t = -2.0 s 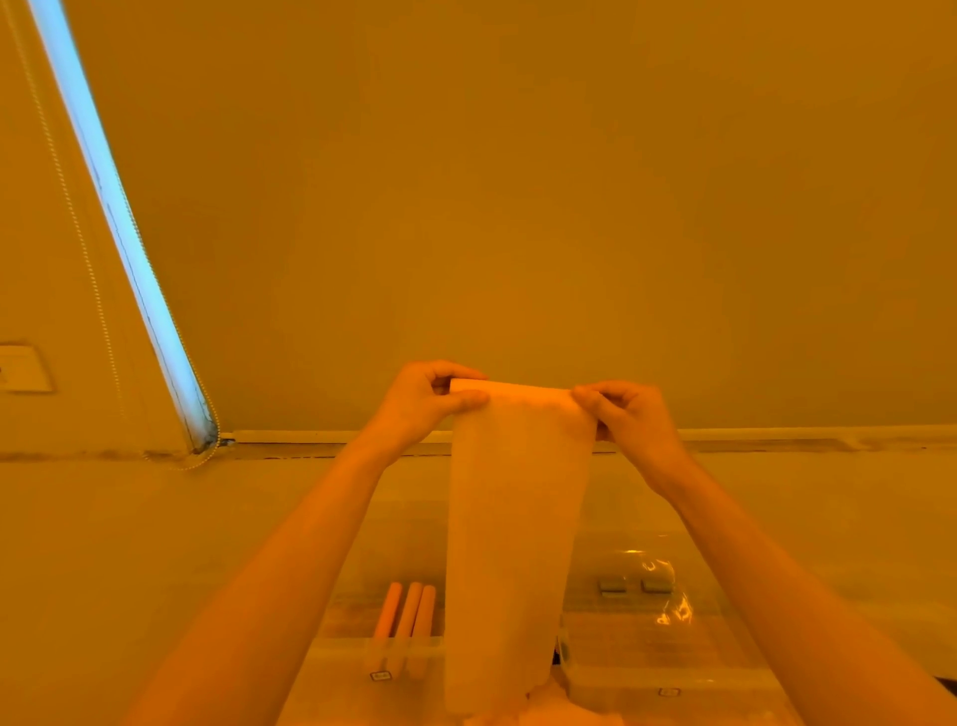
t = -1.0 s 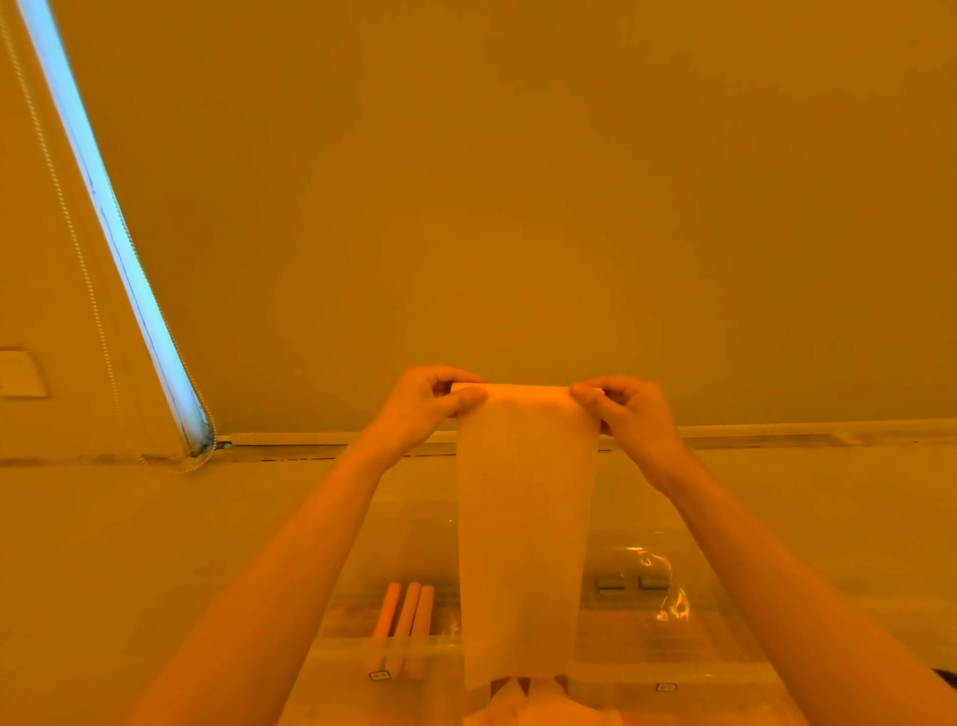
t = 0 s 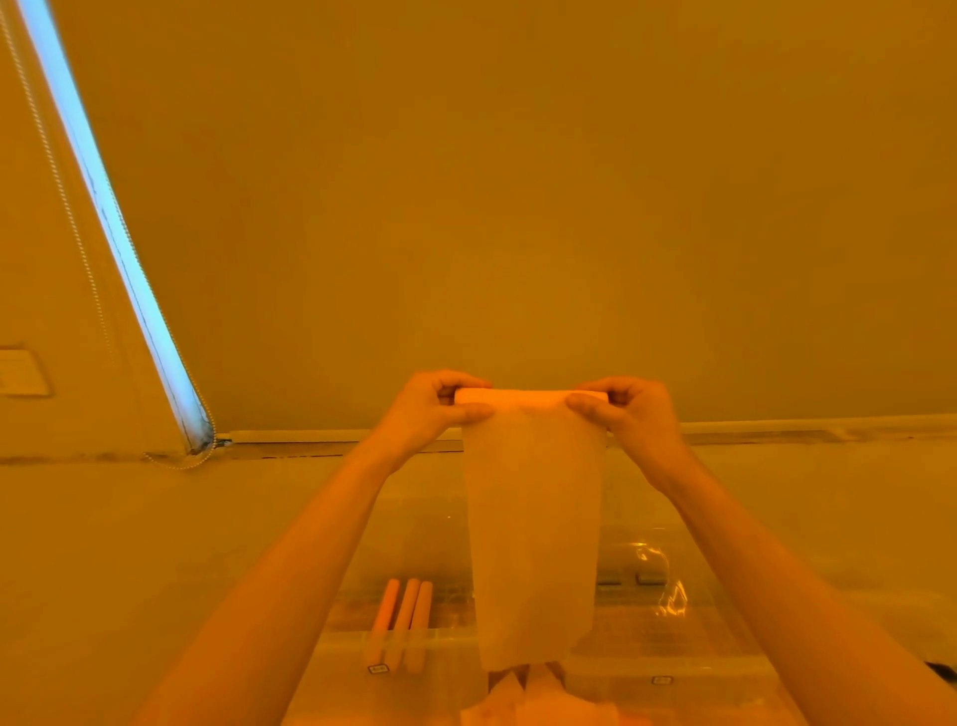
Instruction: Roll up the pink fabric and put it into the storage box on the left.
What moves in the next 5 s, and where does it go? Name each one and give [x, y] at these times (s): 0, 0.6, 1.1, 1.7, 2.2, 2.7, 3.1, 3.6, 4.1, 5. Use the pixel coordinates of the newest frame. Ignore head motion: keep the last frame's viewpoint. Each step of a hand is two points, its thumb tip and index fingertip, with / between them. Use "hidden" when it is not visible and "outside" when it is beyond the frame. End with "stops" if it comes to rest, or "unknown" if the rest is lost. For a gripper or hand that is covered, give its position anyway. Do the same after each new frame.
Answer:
pink fabric strip: [534, 518] [543, 515] [541, 518] [543, 518] [559, 508] [556, 507] [537, 489] [523, 485] [524, 470] [513, 471]
left hand: [486, 407]/[489, 382] [490, 397]/[505, 385] [503, 408]/[512, 381] [505, 416]/[515, 387] [506, 409]/[519, 395] [499, 414]/[507, 390] [492, 392]/[502, 383] [484, 387]/[491, 381] [478, 390]/[484, 385] [488, 397]/[498, 384]
right hand: [570, 400]/[571, 392] [575, 412]/[584, 392] [574, 415]/[580, 396] [576, 419]/[576, 393] [578, 413]/[578, 391] [571, 400]/[572, 385] [568, 409]/[568, 386] [557, 404]/[557, 386] [555, 403]/[556, 389] [553, 406]/[551, 392]

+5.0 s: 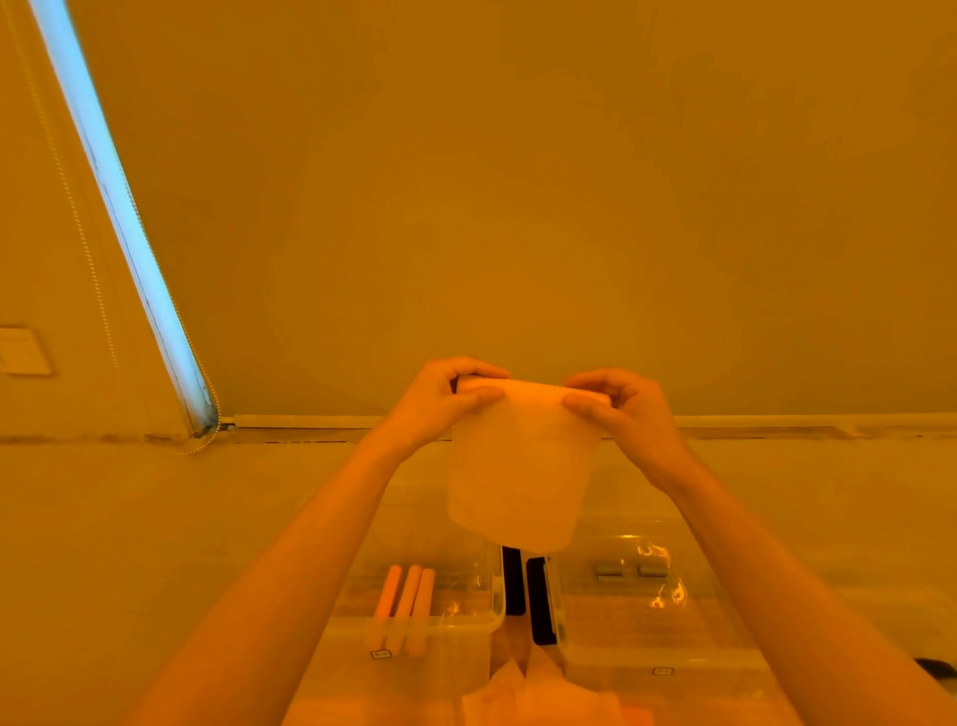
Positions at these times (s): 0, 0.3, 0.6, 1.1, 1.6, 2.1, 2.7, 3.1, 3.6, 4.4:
pink fabric strip: [523, 461] [533, 454] [530, 451] [532, 440] [526, 432] [525, 420] [526, 413] [520, 413] [500, 409] [485, 412]
left hand: [500, 385]/[510, 372] [504, 386]/[514, 374] [502, 383]/[513, 372] [503, 396]/[511, 373] [500, 394]/[503, 370] [491, 382]/[500, 389] [502, 404]/[503, 388] [495, 413]/[495, 390] [476, 424]/[478, 416] [455, 437]/[478, 418]
right hand: [566, 396]/[564, 381] [573, 390]/[565, 380] [568, 408]/[569, 379] [581, 380]/[568, 394] [571, 388]/[560, 386] [553, 411]/[557, 384] [557, 403]/[557, 402] [551, 412]/[544, 410] [531, 403]/[528, 392] [506, 396]/[517, 386]

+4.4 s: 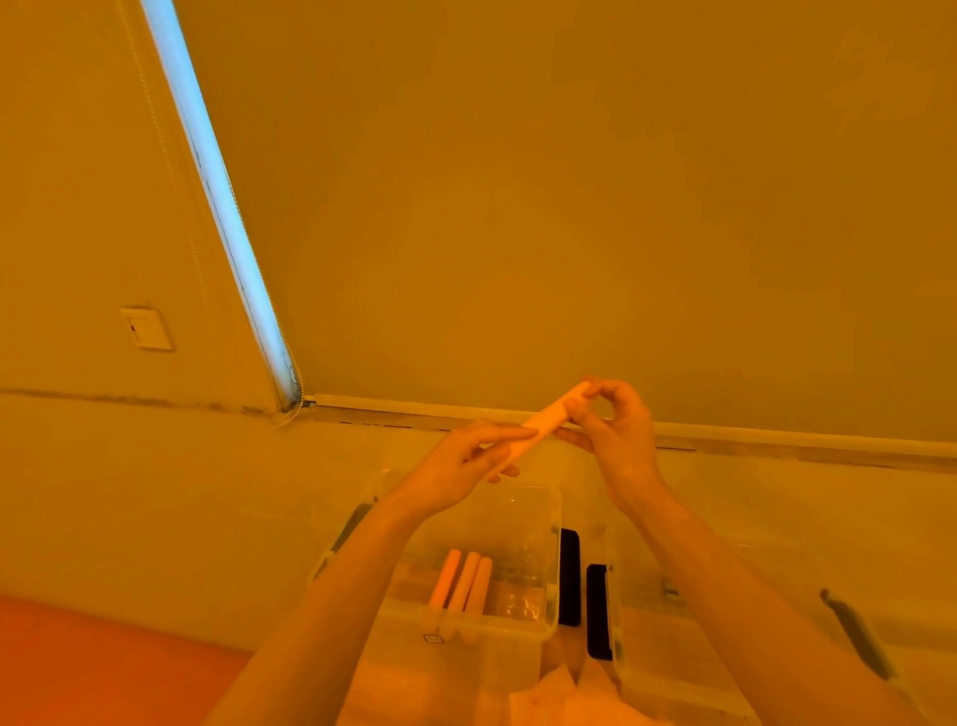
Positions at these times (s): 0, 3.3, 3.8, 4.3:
pink fabric strip: [544, 422] hidden [488, 599] [493, 598]

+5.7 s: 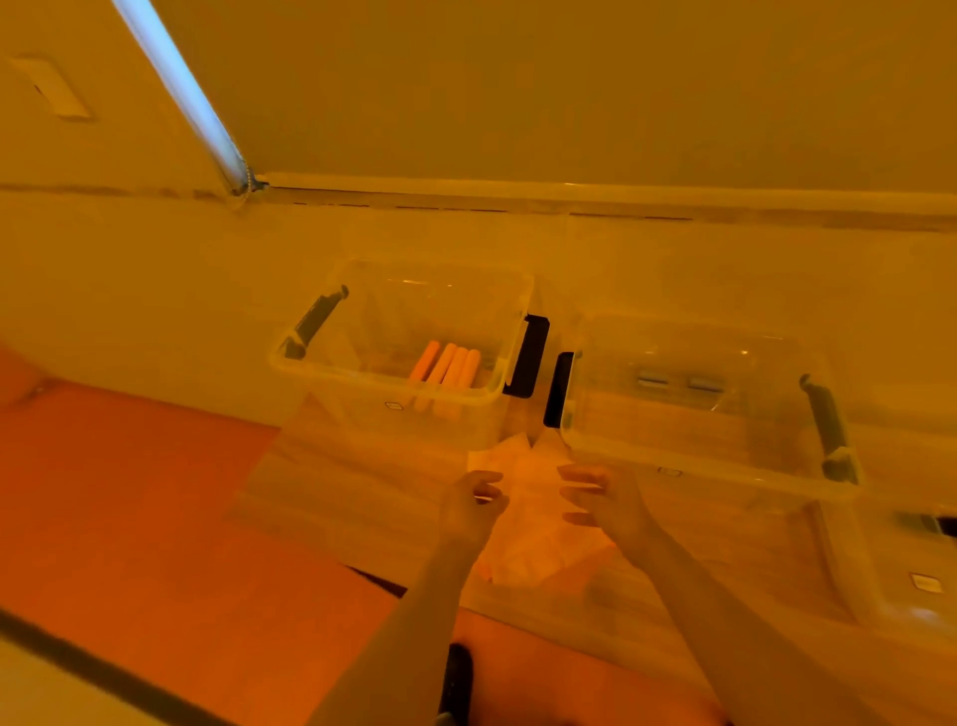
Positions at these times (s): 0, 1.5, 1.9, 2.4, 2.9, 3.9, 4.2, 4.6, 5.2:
pink fabric strip: [535, 506] [523, 509] [525, 512] [523, 516] [521, 521] [545, 510] [548, 511] [551, 442] [577, 341]
left hand: [505, 498]/[500, 479] [486, 541]/[506, 521] [480, 550]/[502, 528] [478, 561]/[501, 540] [462, 546]/[481, 528] [499, 514]/[511, 492] [510, 508]/[521, 480] [512, 421]/[535, 388] [492, 195]/[511, 125]
right hand: [563, 491]/[559, 468] [558, 517]/[560, 498] [561, 533]/[554, 508] [553, 531]/[553, 509] [562, 524]/[565, 498] [592, 504]/[594, 474] [598, 492]/[594, 472] [601, 403]/[603, 352] [719, 150]/[744, 51]

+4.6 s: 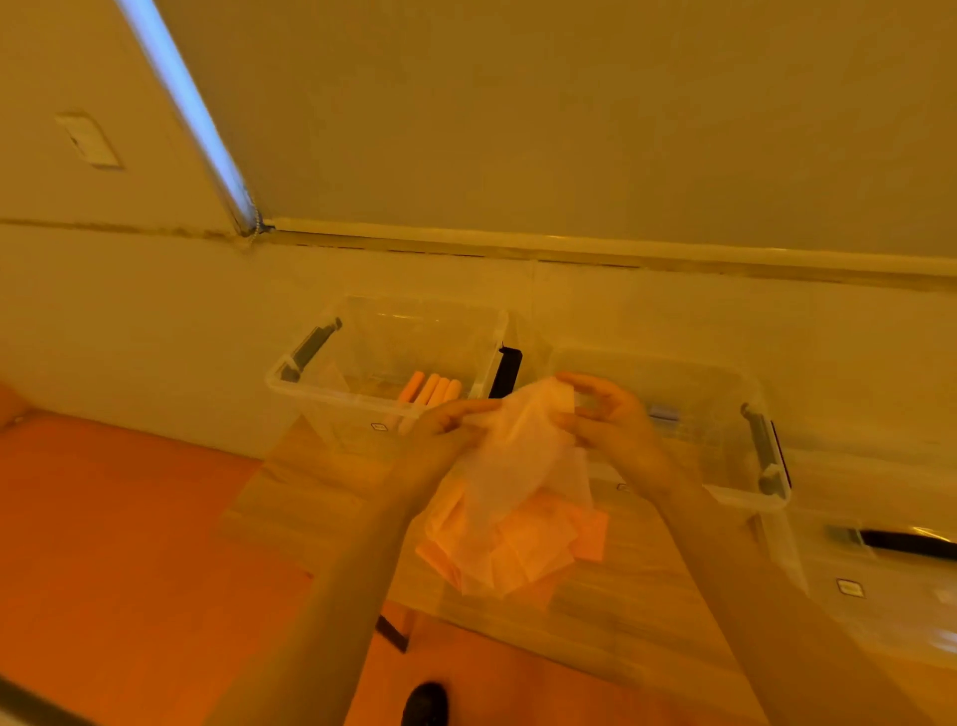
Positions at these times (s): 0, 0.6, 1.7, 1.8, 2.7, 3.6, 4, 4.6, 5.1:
pink fabric strip: [519, 457] [535, 365] [526, 519] [528, 522] [532, 523] [530, 524] [528, 522] [523, 524] [520, 522]
left hand: [480, 429]/[500, 401] [458, 245]/[472, 198] [482, 561]/[495, 540] [485, 570]/[496, 550] [491, 483]/[496, 467] [510, 494]/[493, 458] [509, 478]/[507, 449] [495, 476]/[510, 452] [497, 478]/[514, 447]
right hand: [553, 413]/[556, 371] [615, 219]/[625, 158] [572, 550]/[565, 535] [576, 565]/[568, 547] [575, 466]/[577, 452] [569, 460]/[566, 449] [574, 461]/[569, 449] [573, 468]/[562, 449] [569, 469]/[559, 429]

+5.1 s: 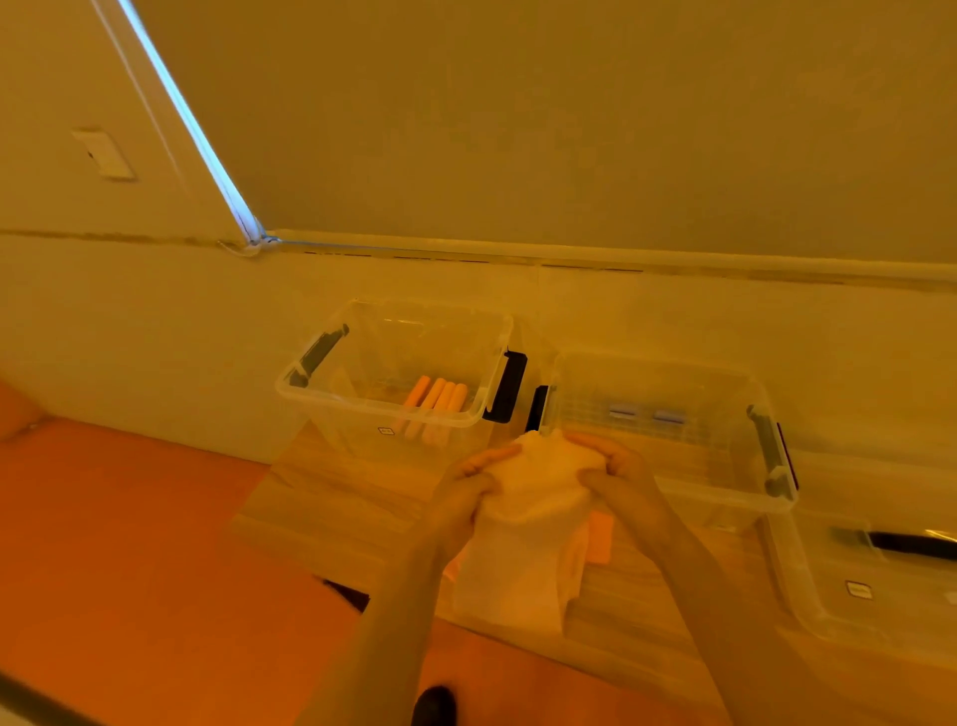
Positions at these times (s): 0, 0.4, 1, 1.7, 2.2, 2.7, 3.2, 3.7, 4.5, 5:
pink fabric strip: [526, 524] [535, 526] [512, 480] [489, 471] [488, 455] [481, 461] [478, 466] [477, 472] [474, 478] [473, 481]
left hand: [503, 481]/[519, 450] [503, 445]/[513, 433] [480, 398]/[482, 374] [458, 377]/[460, 370] [451, 368]/[459, 367] [441, 375]/[449, 370] [436, 385]/[441, 374] [436, 393]/[445, 383] [434, 397]/[439, 391] [434, 400]/[440, 394]
right hand: [575, 472]/[564, 431] [577, 442]/[569, 429] [569, 410]/[563, 391] [547, 397]/[541, 404] [549, 379]/[541, 385] [544, 388]/[536, 380] [552, 398]/[533, 388] [540, 404]/[532, 398] [539, 409]/[531, 405] [546, 411]/[534, 401]

